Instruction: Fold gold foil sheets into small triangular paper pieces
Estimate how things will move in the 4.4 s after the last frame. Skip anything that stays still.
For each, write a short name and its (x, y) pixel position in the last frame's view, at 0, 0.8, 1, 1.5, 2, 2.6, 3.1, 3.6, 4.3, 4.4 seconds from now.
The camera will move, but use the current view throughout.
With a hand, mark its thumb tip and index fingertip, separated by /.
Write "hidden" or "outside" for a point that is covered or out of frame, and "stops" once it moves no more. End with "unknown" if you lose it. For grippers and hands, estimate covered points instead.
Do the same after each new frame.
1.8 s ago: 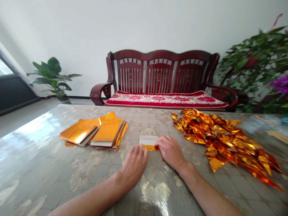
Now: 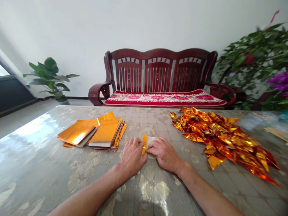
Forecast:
left hand: (145, 151)/(144, 147) (141, 150)/(148, 141) (139, 148)/(147, 139) (148, 156)/(155, 151) (144, 153)/(147, 147) (142, 144)/(141, 147) (141, 142)/(137, 146) stops
right hand: (153, 152)/(144, 153) (157, 145)/(150, 144) (157, 145)/(151, 144) (156, 146)/(151, 144) (154, 152)/(153, 145) (155, 142)/(155, 145) (155, 142)/(155, 144) stops

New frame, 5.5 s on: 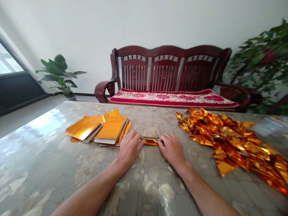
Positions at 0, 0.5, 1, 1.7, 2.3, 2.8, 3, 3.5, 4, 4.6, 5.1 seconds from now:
left hand: (144, 140)/(142, 141) (156, 160)/(156, 146) (155, 161)/(154, 146) (156, 159)/(154, 144) (156, 159)/(154, 144) (155, 157)/(154, 144) (152, 157)/(151, 144) (151, 155)/(154, 152) (145, 147)/(151, 144) (146, 146)/(152, 141) (149, 148)/(153, 141)
right hand: (160, 140)/(161, 144) (161, 140)/(161, 144) (161, 140)/(161, 143) (160, 140)/(161, 143) (160, 140)/(161, 139) (158, 146)/(154, 146) (159, 147)/(153, 145) (164, 144)/(160, 142) (156, 147)/(155, 149) (154, 147)/(153, 150) (155, 145)/(156, 148)

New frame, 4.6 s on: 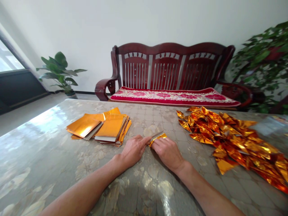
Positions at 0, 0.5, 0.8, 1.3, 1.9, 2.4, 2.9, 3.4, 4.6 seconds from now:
left hand: (146, 143)/(152, 139) (149, 146)/(154, 139) (149, 144)/(153, 136) (145, 141)/(151, 139) (147, 142)/(149, 145) (144, 143)/(149, 143) (148, 142)/(146, 144) stops
right hand: (154, 145)/(153, 147) (155, 143)/(156, 146) (154, 147)/(154, 146) (154, 142)/(154, 143) (154, 141)/(155, 143) stops

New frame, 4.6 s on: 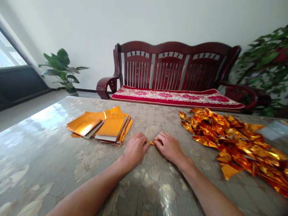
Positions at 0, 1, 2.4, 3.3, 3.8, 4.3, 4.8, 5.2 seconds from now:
gold foil paper sheet: (153, 142) (152, 142) (155, 139) (156, 141) (157, 143) (159, 145) stops
left hand: (148, 142)/(147, 146) (148, 142)/(146, 145) (156, 153)/(154, 153) (153, 151)/(155, 152) (156, 152)/(159, 147) (158, 156)/(160, 149) stops
right hand: (155, 140)/(157, 144) (155, 140)/(157, 142) (159, 138)/(161, 141) (161, 140)/(157, 138) (162, 139)/(159, 136) (162, 137)/(161, 137) (160, 138)/(161, 140) (160, 139)/(157, 139)

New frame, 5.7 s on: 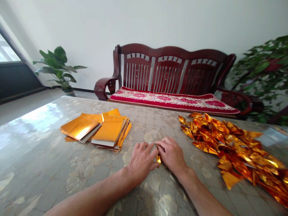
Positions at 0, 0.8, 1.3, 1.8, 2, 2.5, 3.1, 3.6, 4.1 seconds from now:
right hand: (159, 144)/(156, 144) (158, 146)/(157, 148) (159, 148)/(156, 149) (158, 149)/(156, 149) (158, 150)/(156, 149) (160, 150)/(158, 153) (168, 149)/(160, 147) (168, 150)/(161, 154) (166, 146)/(156, 146)

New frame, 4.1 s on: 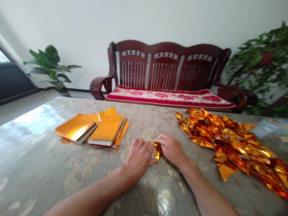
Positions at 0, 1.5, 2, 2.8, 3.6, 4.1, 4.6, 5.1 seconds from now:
gold foil paper sheet: (157, 149) (157, 150) (158, 149) (152, 145) (151, 145) (152, 146) stops
left hand: (156, 160)/(153, 148) (156, 161)/(154, 149) (156, 160)/(155, 152) (147, 153)/(148, 152) (157, 166)/(157, 149) (148, 151)/(150, 152) (146, 146)/(146, 139) (147, 145)/(146, 148)
right hand: (163, 143)/(154, 143) (156, 143)/(153, 143) (161, 142)/(152, 141) (158, 148)/(160, 151) (155, 145)/(157, 146) (157, 142)/(156, 140) (157, 143)/(156, 144) (157, 144)/(156, 146)

